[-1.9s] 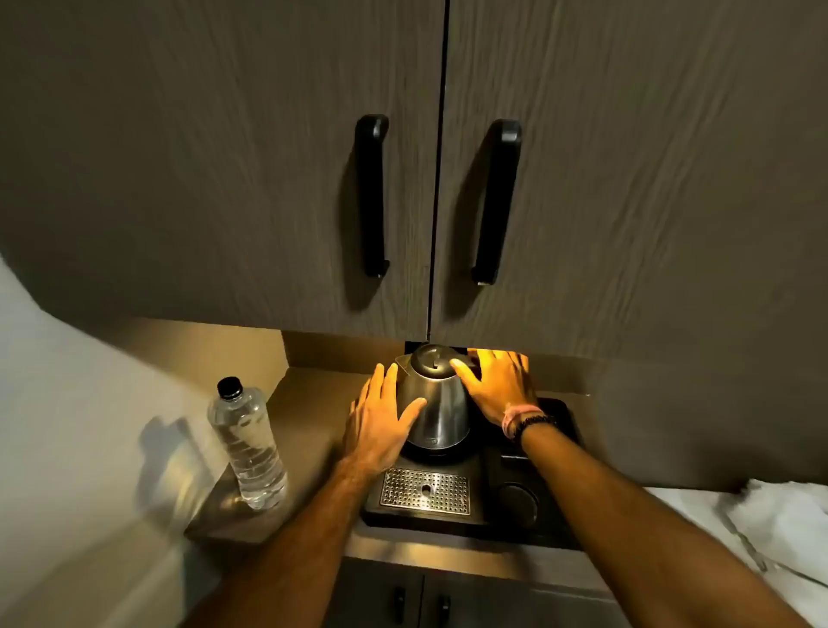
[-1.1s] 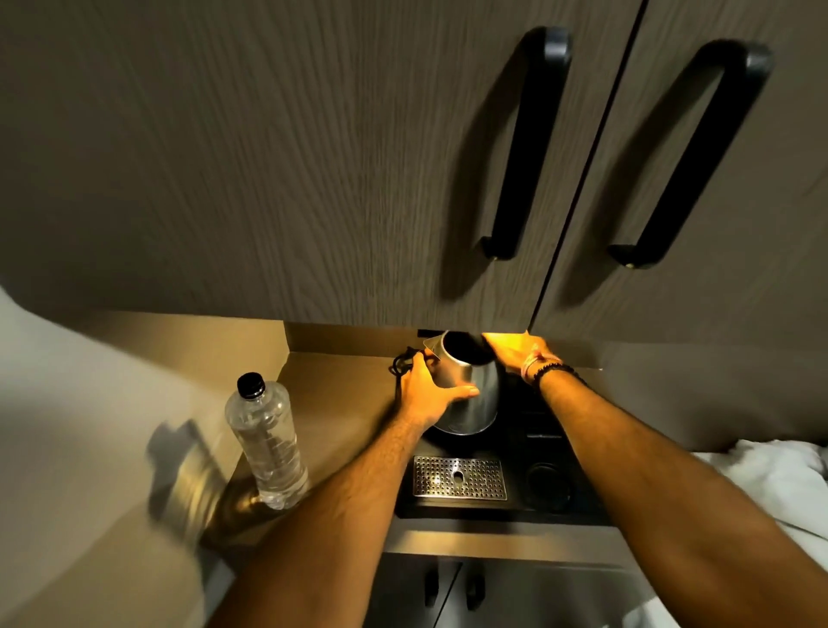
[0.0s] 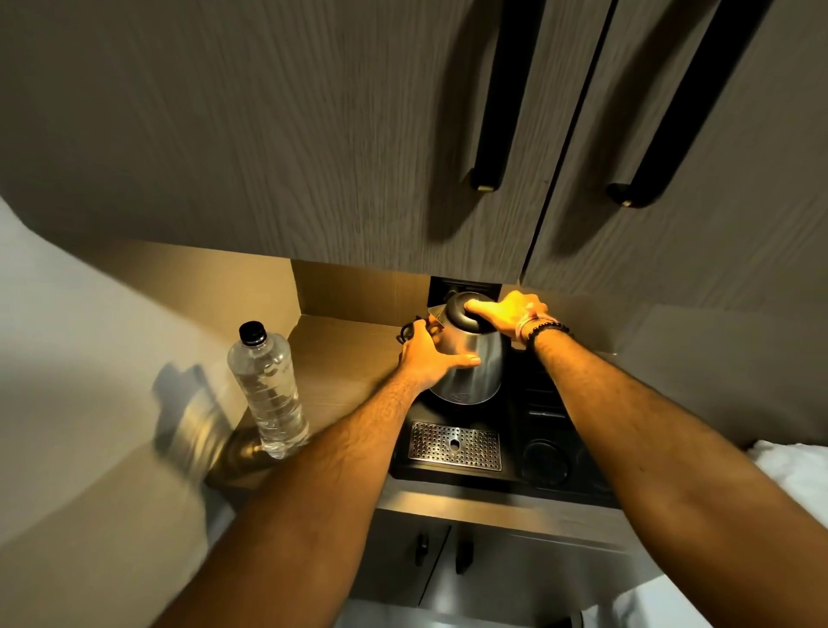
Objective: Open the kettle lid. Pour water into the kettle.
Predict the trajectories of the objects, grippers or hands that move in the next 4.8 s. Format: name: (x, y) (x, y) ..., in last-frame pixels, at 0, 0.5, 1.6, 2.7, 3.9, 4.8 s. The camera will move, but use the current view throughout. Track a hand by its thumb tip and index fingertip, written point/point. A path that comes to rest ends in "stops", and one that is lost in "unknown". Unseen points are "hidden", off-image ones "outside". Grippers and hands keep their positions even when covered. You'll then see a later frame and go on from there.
steel electric kettle with hinged lid: (467, 354) (468, 354) (349, 361) (342, 380) stops
black bottle cap: (252, 333) (252, 333) (252, 333) (251, 328) (360, 444) (361, 444)
left hand: (480, 360)/(436, 326) (483, 364)/(439, 327) (367, 382)/(294, 359) (266, 321)/(238, 323) (366, 444)/(356, 434) (307, 375)/(250, 345)
right hand: (466, 303)/(494, 322) (522, 292)/(519, 311) (379, 292)/(361, 323) (371, 301)/(356, 332) (393, 345)/(378, 297) (379, 341)/(377, 301)

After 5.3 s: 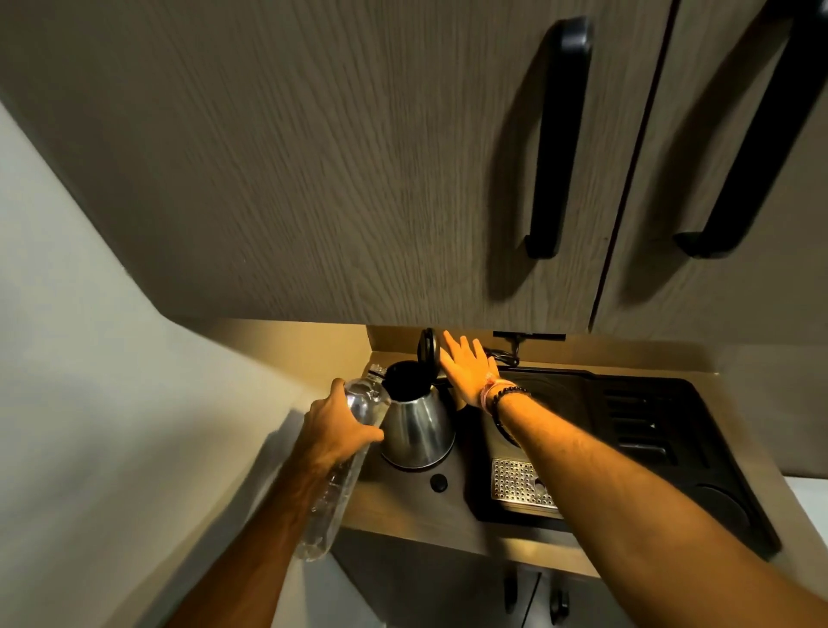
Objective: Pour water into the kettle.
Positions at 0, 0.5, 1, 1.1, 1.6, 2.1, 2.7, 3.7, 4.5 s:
clear plastic water bottle: (342, 464) (331, 472) (328, 472) (327, 472) (328, 474) (329, 470) (336, 466) (340, 436) (343, 438)
left hand: (384, 438)/(350, 392) (380, 451)/(358, 399) (379, 449)/(357, 396) (379, 449)/(356, 396) (381, 450)/(361, 395) (380, 448)/(357, 395) (381, 440)/(351, 391) (378, 418)/(312, 394) (439, 481)/(441, 471)
right hand: (447, 378)/(441, 335) (452, 385)/(441, 340) (451, 382)/(442, 340) (451, 381)/(443, 340) (457, 392)/(438, 344) (464, 398)/(436, 344) (460, 391)/(438, 343) (449, 382)/(440, 343) (453, 380)/(439, 345)

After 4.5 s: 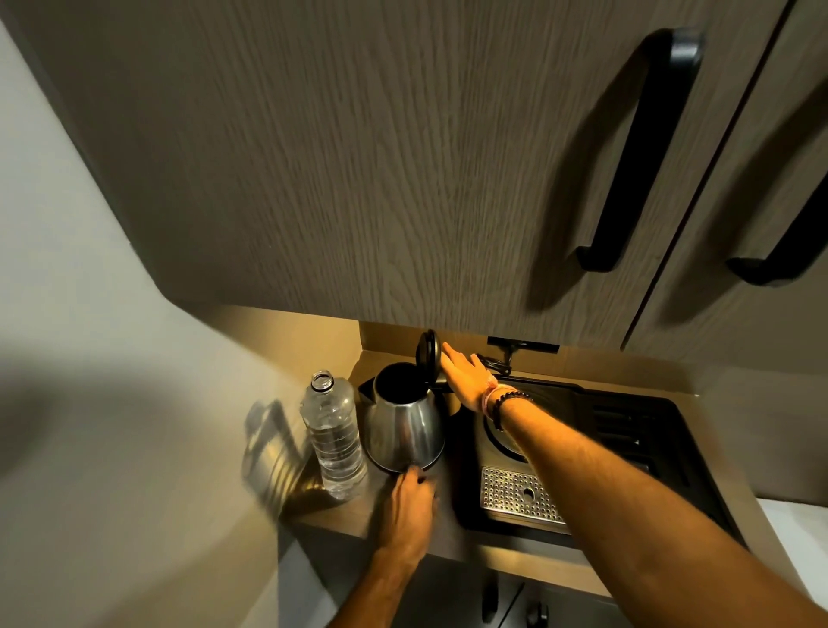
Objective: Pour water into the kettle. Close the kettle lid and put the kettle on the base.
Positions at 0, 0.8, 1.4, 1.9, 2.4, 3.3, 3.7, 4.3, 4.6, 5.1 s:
steel electric kettle with hinged lid: (404, 418) (404, 418) (404, 418) (404, 418) (404, 418) (406, 418) (409, 416) (410, 415) (412, 409) (471, 383)
black bottle cap: (422, 479) (420, 437) (322, 379) stops
left hand: (430, 487)/(432, 476) (426, 433)/(422, 424) (333, 373)/(323, 368) (335, 373)/(318, 367) (325, 380)/(320, 369) (420, 406)/(397, 366) (435, 414)/(387, 369) (426, 378)/(363, 368) (415, 377)/(357, 378) (468, 342)/(417, 340)
right hand: (450, 385)/(438, 349) (459, 394)/(434, 344) (447, 387)/(439, 346) (436, 376)/(438, 347) (439, 378)/(437, 347) (415, 371)/(424, 352) (424, 384)/(431, 364) (433, 394)/(437, 375) (435, 388)/(441, 374) (507, 351)/(513, 344)

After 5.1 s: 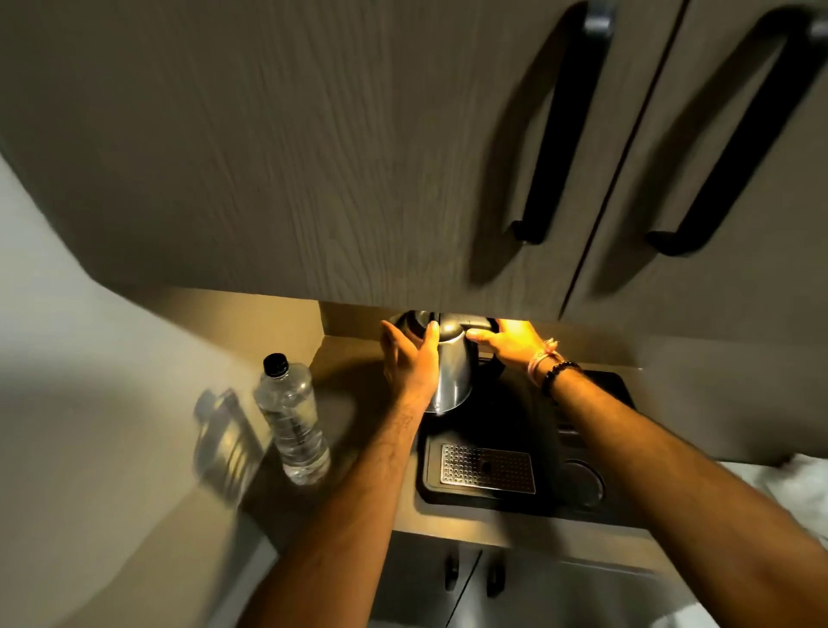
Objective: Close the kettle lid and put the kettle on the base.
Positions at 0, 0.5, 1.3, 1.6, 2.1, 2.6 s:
steel electric kettle with hinged lid: (437, 363) (504, 377) stops
left hand: (433, 322)/(383, 321) (504, 346)/(450, 330) (508, 357)/(456, 339) (508, 373)/(458, 327) (480, 376)/(455, 319) (485, 376)/(459, 321)
right hand: (471, 331)/(478, 324) (542, 351)/(541, 347) (546, 356)/(553, 331) (562, 371)/(582, 344) (557, 365)/(574, 337) (553, 363)/(570, 341)

